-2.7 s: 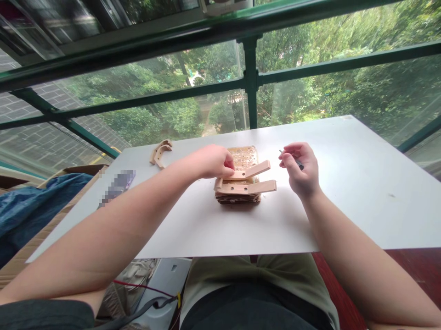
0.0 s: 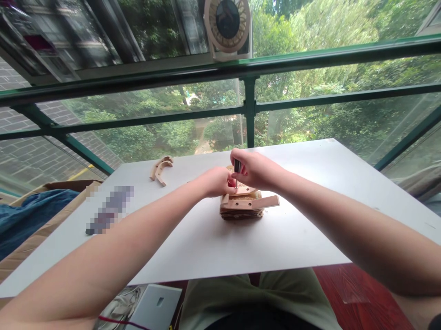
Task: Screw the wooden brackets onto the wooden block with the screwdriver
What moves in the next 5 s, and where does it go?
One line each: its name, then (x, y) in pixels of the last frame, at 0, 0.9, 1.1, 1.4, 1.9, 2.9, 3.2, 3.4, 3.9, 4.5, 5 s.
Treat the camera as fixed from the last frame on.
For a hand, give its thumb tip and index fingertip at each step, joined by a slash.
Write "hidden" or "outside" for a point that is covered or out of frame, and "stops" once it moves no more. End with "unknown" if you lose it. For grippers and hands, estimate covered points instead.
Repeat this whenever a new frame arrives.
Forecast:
left hand: (234, 193)/(231, 194) (239, 187)/(236, 185) (238, 185)/(233, 183) (235, 183)/(231, 184) (236, 184)/(236, 182) (238, 177)/(231, 170) (237, 176)/(234, 170) (238, 176)/(235, 170) (237, 176)/(236, 172) (237, 175)/(233, 166) (239, 178)/(236, 170)
right hand: (235, 175)/(236, 167) (232, 172)/(238, 167) (231, 172)/(239, 167) (230, 171)/(237, 168) (238, 167)/(224, 164) (229, 168)/(232, 166) (232, 168)/(228, 164) (235, 167)/(227, 165) (231, 166)/(231, 167) (232, 165)/(226, 161) (229, 164)/(232, 164)

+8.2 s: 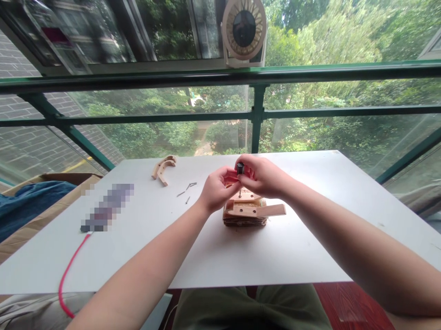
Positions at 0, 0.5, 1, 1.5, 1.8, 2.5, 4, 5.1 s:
left hand: (246, 183)/(242, 176) (223, 200)/(224, 187) (227, 202)/(228, 189) (230, 201)/(231, 192) stops
right hand: (244, 178)/(240, 174) (240, 179)/(243, 178) (239, 178)/(240, 176) (236, 174)/(241, 176) stops

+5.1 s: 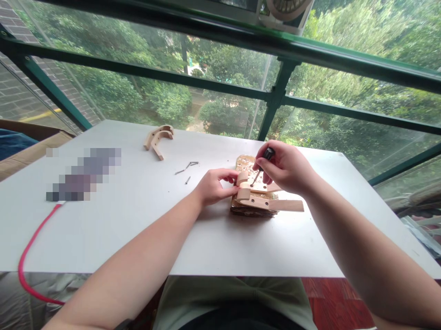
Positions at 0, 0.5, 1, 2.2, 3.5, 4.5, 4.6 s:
metal screw: (252, 185) (252, 185) (252, 186) (253, 182) (258, 177) stops
right hand: (258, 162)/(260, 163) (254, 163)/(258, 164) (253, 161)/(264, 163) (264, 170)/(265, 165) (271, 169)/(261, 163) (265, 168)/(267, 164) (265, 168)/(269, 164)

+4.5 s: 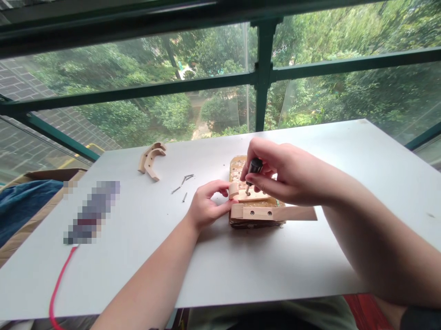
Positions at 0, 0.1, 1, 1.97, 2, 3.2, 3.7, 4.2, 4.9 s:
right hand: (252, 179)/(254, 174) (252, 178)/(256, 173) (248, 179)/(249, 174) (253, 178)/(247, 174) (253, 178)/(249, 174) (244, 177)/(250, 173) (244, 177)/(250, 176) stops

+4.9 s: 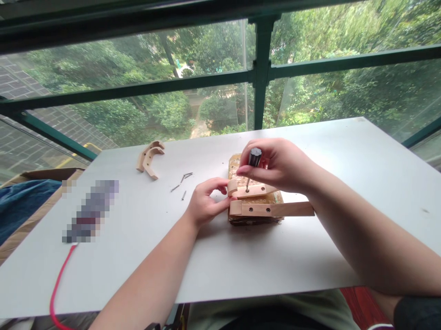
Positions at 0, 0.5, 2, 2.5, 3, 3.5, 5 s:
black-handled screwdriver: (254, 162) (253, 163) (249, 163) (249, 160) (250, 156) (251, 152) (250, 161)
curved wooden bracket: (256, 191) (255, 191) (255, 191) (255, 190) (252, 184) (251, 182) (254, 189)
metal screw: (247, 190) (244, 191) (246, 190) (247, 189) (244, 183) (243, 182) (245, 189)
left hand: (236, 199)/(233, 188) (236, 198)/(234, 189) (235, 199)/(233, 188) (235, 198)/(233, 187) (234, 191)/(231, 179) (234, 186)/(232, 176) (235, 195)/(233, 182)
right hand: (238, 173)/(244, 170) (246, 174)/(244, 163) (246, 174)/(248, 166) (246, 171)/(247, 164) (246, 167)/(245, 160) (246, 163)/(246, 152) (244, 173)/(249, 168)

